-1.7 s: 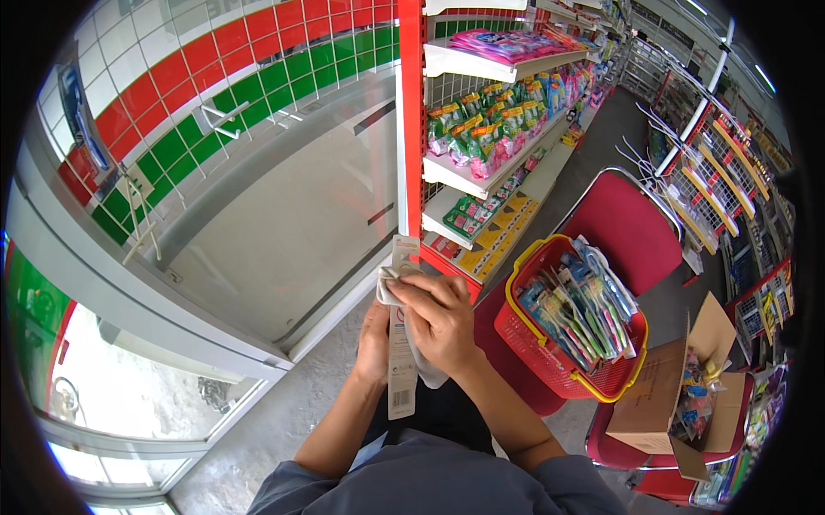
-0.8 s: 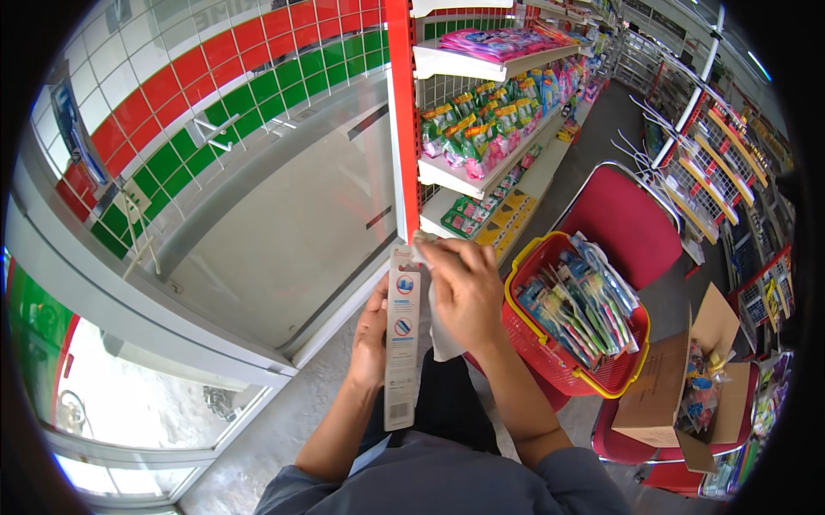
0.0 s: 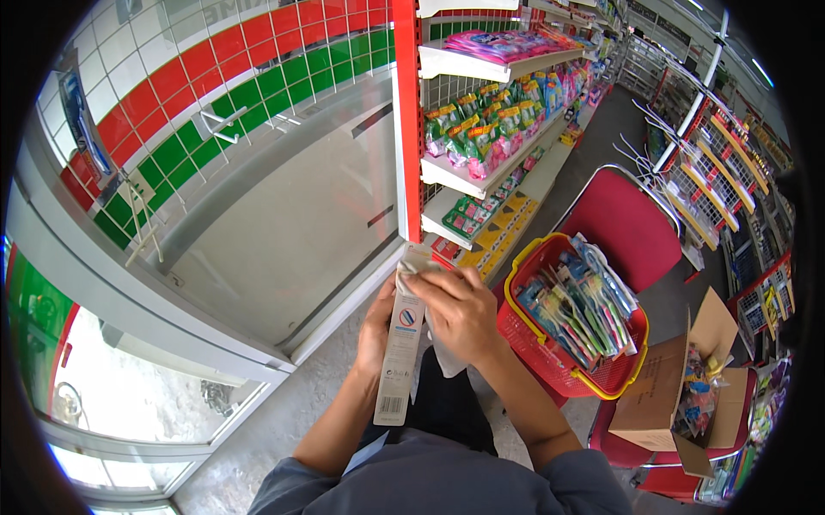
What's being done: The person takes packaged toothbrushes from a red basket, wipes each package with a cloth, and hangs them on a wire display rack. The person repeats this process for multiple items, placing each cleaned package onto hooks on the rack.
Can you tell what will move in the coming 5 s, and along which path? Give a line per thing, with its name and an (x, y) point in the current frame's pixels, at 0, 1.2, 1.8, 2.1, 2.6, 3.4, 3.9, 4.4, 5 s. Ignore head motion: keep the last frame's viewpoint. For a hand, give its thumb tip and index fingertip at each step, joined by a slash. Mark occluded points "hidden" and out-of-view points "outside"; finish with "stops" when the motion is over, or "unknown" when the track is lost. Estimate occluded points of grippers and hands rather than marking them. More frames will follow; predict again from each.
green toothbrush package: (404, 335) (398, 327) (367, 298) (356, 281) (368, 275) (366, 269) (372, 256) (385, 272) (367, 258)
light grey cloth: (436, 322) (427, 320) (403, 372) (383, 370) (398, 355) (421, 369) (422, 379) (455, 313) (427, 347)
left hand: (399, 294)/(413, 268) (383, 285)/(398, 260) (348, 258)/(354, 236) (336, 243)/(341, 220) (346, 234)/(351, 210) (337, 233)/(327, 210) (346, 242)/(376, 219) (359, 263)/(396, 250) (341, 253)/(383, 249)
right hand: (431, 293)/(411, 272) (418, 286)/(401, 268) (389, 351)/(367, 336) (387, 373)/(364, 363) (390, 343)/(367, 327) (399, 335)/(407, 306) (410, 323)/(412, 320) (453, 255)/(449, 238) (400, 299)/(403, 286)

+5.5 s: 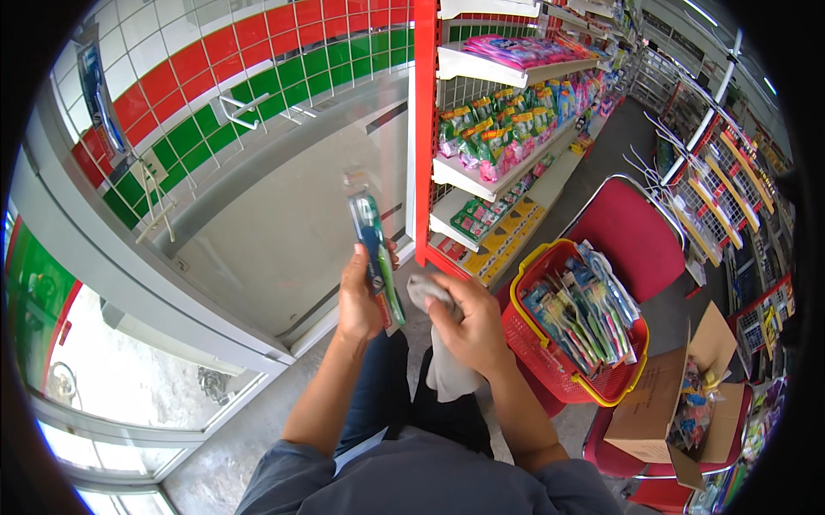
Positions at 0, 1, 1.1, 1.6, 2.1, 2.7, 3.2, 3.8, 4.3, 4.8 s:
green toothbrush package: (375, 252) (367, 252) (385, 264) (403, 284) (327, 245) (246, 235) (168, 214) (122, 147) (118, 80) (107, 84)
light grey cloth: (446, 345) (456, 354) (474, 334) (467, 271) (434, 365) (390, 378) (372, 348) (272, 300) (222, 225) (210, 210)
left hand: (355, 243)/(381, 228) (342, 241)/(375, 229) (363, 251)/(395, 246) (384, 270)/(415, 273) (298, 242)/(342, 233) (203, 245)/(249, 221) (135, 216)/(174, 189) (91, 152)/(126, 117) unknown
right hand: (429, 300)/(430, 283) (438, 313)/(438, 296) (460, 285)/(458, 264) (465, 223)/(446, 197) (385, 325)/(380, 296) (333, 342)/(326, 320) (294, 306)/(287, 277) (176, 234)/(185, 230) (145, 133)/(157, 143) (131, 133)/(142, 140)

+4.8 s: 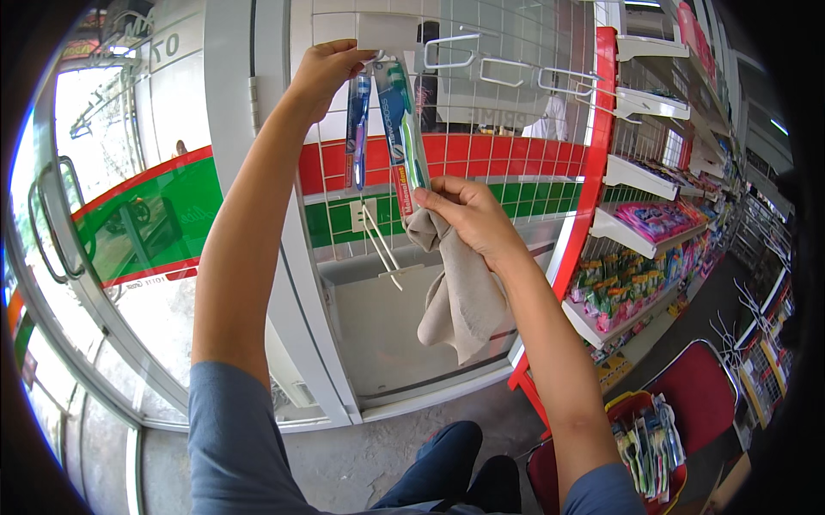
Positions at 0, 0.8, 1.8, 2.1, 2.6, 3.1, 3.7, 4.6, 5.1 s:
green toothbrush package: (401, 134) (378, 128) (360, 118) (363, 129) stops
light grey cloth: (458, 286) (442, 264) (531, 338) (595, 395) (636, 506) outside outside outside (560, 497)
blue contoured toothbrush package: hidden hidden hidden hidden (670, 433) (670, 433) (671, 434) (671, 445) (567, 399)
left hand: (371, 49)/(375, 51) (357, 53)/(353, 55) (374, 107)/(334, 88) (398, 149)/(371, 117) (597, 411)/(605, 402) (600, 455)/(604, 453) (603, 454)/(607, 453) (580, 451)/(585, 450) (546, 382)/(574, 390)
right hand: (416, 193)/(413, 201) (384, 190)/(392, 195) (508, 256)/(501, 244) (622, 327)/(597, 323) (669, 461)/(662, 459) (653, 486)/(665, 479) (661, 473)/(673, 465) (661, 492)/(669, 490) (574, 462)/(580, 454)

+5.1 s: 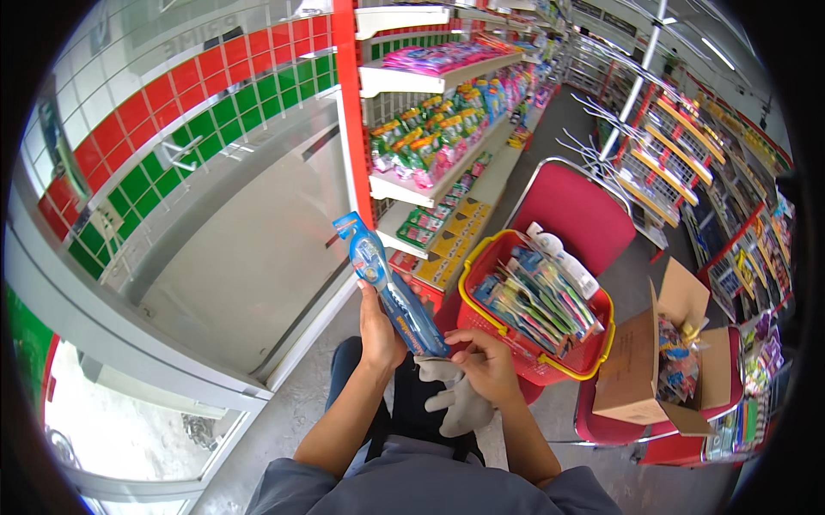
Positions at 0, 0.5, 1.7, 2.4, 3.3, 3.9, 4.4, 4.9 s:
light grey cloth: (458, 397) (405, 329) (338, 317) (384, 349) (359, 360) (325, 311) (277, 302) (344, 365)
blue contoured toothbrush package: (392, 288) (306, 269) (317, 268) (301, 271) (291, 270) (266, 320) (286, 316) (277, 290)
left hand: (356, 281)/(400, 273) (271, 262)/(315, 255) (297, 266)/(328, 257) (264, 266)/(306, 254) (263, 277)/(263, 251) (236, 303)/(270, 289) (245, 299)/(288, 281) (230, 266)/(266, 244)
right hand: (447, 352)/(451, 340) (389, 291)/(390, 272) (323, 292)/(308, 264) (367, 320)/(356, 292) (327, 337)/(327, 313) (298, 283)/(291, 242) (275, 299)/(243, 277) (328, 353)/(292, 348)

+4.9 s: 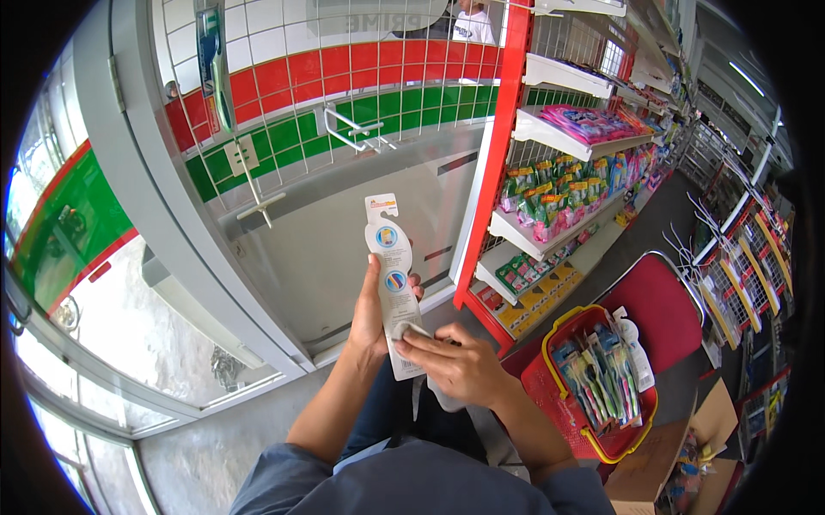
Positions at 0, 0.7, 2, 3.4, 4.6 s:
light grey cloth: (438, 376) (469, 333) (388, 158) (371, 156) (553, 268)
blue contoured toothbrush package: (397, 287) (404, 244) (343, 39) (320, 44) (296, 41)
left hand: (368, 251)/(406, 244) (406, 241)/(377, 213) outside outside (291, 27)/(289, 32)
right hand: (426, 360)/(399, 345) (424, 314)/(436, 276) (347, 65)/(367, 55) (325, 75)/(344, 52) (572, 178)/(581, 146)

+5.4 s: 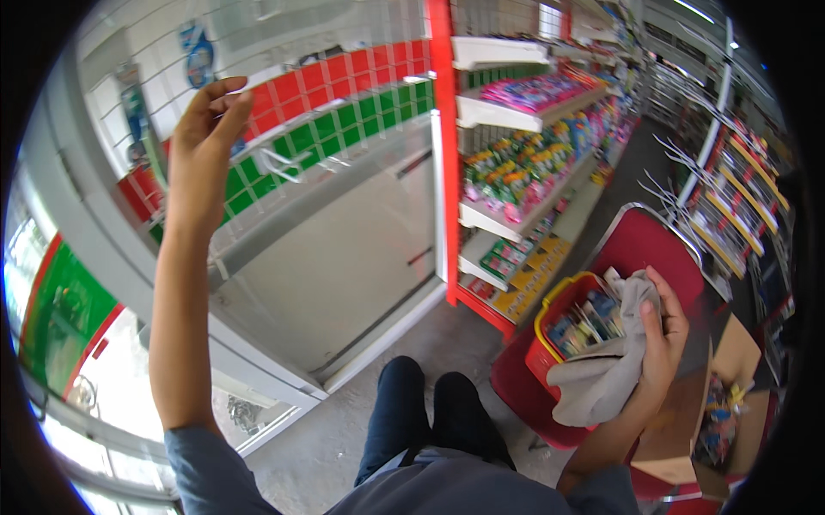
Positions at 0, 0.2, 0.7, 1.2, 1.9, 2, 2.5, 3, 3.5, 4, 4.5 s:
light grey cloth: (608, 358) (639, 387) (639, 416) (632, 406) (619, 422) (596, 423) (558, 369) (454, 358) (466, 397) (489, 326) (463, 303)
blue contoured toothbrush package: (636, 308) (636, 308) (636, 308) (638, 310) (614, 307) (582, 311) (497, 317) (443, 316) (409, 297) (459, 329) (431, 313)
left hand: (246, 97)/(245, 87) (366, 168)/(371, 146) (567, 328)/(571, 325) (570, 341)/(573, 340) (576, 311)/(598, 306) (555, 304)/(582, 291) (478, 303)/(511, 308) (424, 306)/(450, 303) (389, 283)/(414, 287) (445, 307)/(468, 313) (418, 289)/(442, 287)
right hand: (643, 302)/(651, 269) (681, 332)/(688, 311) (672, 366)/(671, 370) (652, 344)/(656, 339) (642, 369)/(639, 370) (617, 366)/(615, 367) (558, 318)/(570, 309) (449, 343)/(439, 316) (468, 388)/(453, 368) (491, 278)/(494, 274) (464, 336)/(467, 342)

